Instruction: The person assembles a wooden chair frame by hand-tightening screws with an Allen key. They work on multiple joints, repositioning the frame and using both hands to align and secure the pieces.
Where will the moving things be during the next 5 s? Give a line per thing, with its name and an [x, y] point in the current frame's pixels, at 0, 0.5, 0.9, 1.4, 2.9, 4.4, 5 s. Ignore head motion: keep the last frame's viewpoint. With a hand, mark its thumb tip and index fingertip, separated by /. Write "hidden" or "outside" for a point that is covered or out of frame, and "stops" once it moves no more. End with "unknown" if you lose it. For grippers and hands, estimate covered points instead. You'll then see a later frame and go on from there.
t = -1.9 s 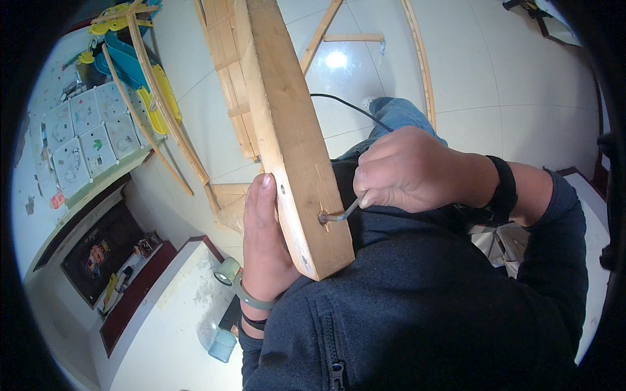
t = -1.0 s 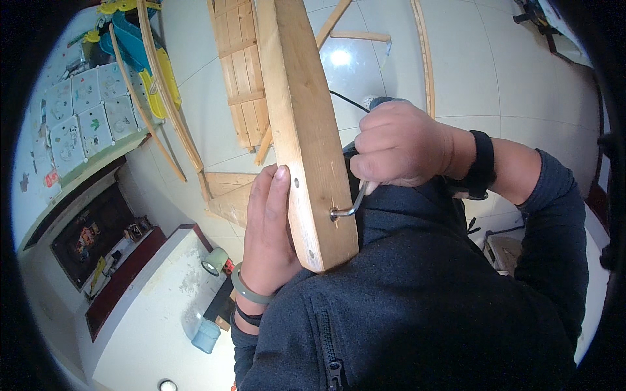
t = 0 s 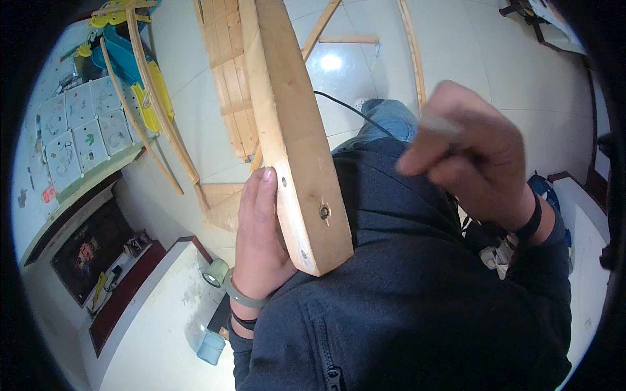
metal Allen key: [438, 127] [400, 178] [394, 193] [390, 195] [403, 184] [373, 162] [324, 199]
thick wooden frame post: [291, 127] [288, 126] [292, 119] [300, 120] [290, 126] [282, 116] [268, 121]
hex socket screw: [325, 211] [320, 208] [324, 199] [336, 198] [324, 203] [313, 197] [303, 200]
left hand: [316, 237]/[267, 171] [313, 237]/[262, 169] [315, 232]/[268, 163] [318, 231]/[281, 162] [317, 236]/[267, 165] [313, 232]/[260, 163] [309, 232]/[236, 163]
right hand: [428, 176]/[422, 156] [447, 168]/[456, 145] [451, 180]/[438, 164] [431, 184]/[409, 183] [411, 149]/[404, 156] [400, 168]/[384, 149] [339, 209]/[359, 223]

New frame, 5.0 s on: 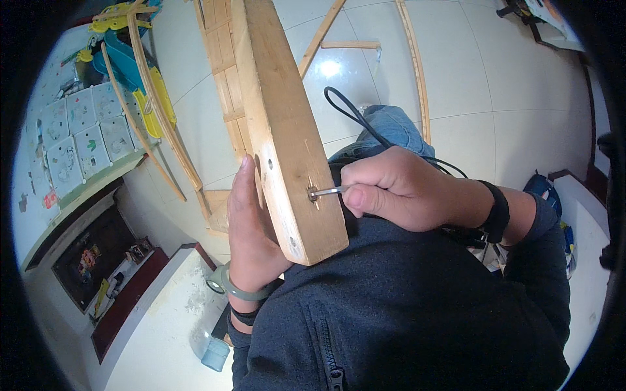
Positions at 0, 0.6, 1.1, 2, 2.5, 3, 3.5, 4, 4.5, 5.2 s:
metal Allen key: [335, 191] [339, 182] [335, 178] [327, 187] [333, 185] [342, 155] [350, 130] [350, 132] [336, 125] [352, 197]
thick wooden frame post: [278, 119] [282, 108] [271, 111] [279, 116] [287, 117] [291, 111] [279, 102] [280, 98] [290, 105] [277, 79]
hex socket screw: [312, 195] [321, 178] [305, 176] [320, 188] [328, 186] [330, 173] [315, 166] [316, 169] [327, 176] [312, 141]
left hand: [318, 227]/[247, 159] [320, 212]/[260, 143] [274, 233]/[272, 132] [279, 232]/[288, 147] [289, 226]/[296, 147] [295, 216]/[298, 139] [282, 210]/[286, 134] [282, 210]/[287, 135] [294, 218]/[296, 141] [285, 170]/[289, 116]
right hand: [349, 199]/[368, 213] [354, 186]/[366, 198] [333, 164]/[345, 178] [345, 194]/[345, 183] [349, 195]/[358, 184] [349, 167]/[342, 158] [366, 97]/[373, 122] [364, 79]/[377, 120] [294, 54]/[322, 65] [366, 274]/[368, 251]

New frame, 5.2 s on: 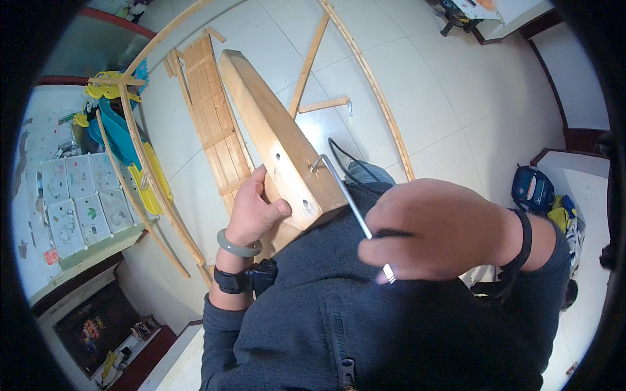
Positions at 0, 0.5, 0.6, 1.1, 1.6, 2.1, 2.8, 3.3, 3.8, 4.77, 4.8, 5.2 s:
metal Allen key: [352, 205] [317, 136] [302, 135] [344, 240] [288, 140] [351, 236] [333, 170] [324, 139] [362, 224] [344, 150] [338, 146] [323, 136]
thick wooden frame post: [274, 135] [263, 132] [263, 133] [258, 130] [257, 132] [261, 128] [249, 86] [277, 132] [276, 130] [274, 126] [274, 127] [250, 90]
hex socket screw: [313, 168] [292, 160] [292, 161] [298, 165] [285, 160] [311, 168] [314, 166] [315, 165] [316, 169] [314, 159] [312, 160] [308, 159]
left hand: [293, 205]/[286, 169] [257, 174]/[271, 161] [258, 175]/[271, 161] [260, 170]/[270, 162] [258, 172]/[268, 160] [269, 174]/[276, 161] [279, 174]/[283, 169] [282, 174]/[291, 168] [287, 174]/[291, 165] [281, 170]/[285, 162] [281, 170]/[284, 162] [274, 166]/[276, 155]
right hand: [381, 267]/[377, 247] [343, 136]/[330, 132] [306, 112]/[298, 114] [335, 217]/[332, 205] [273, 105]/[279, 111] [350, 215]/[343, 210] [283, 184]/[261, 190] [320, 122]/[324, 130] [368, 215]/[359, 221] [365, 166]/[371, 168] [354, 151]/[359, 154] [283, 196]/[282, 196]

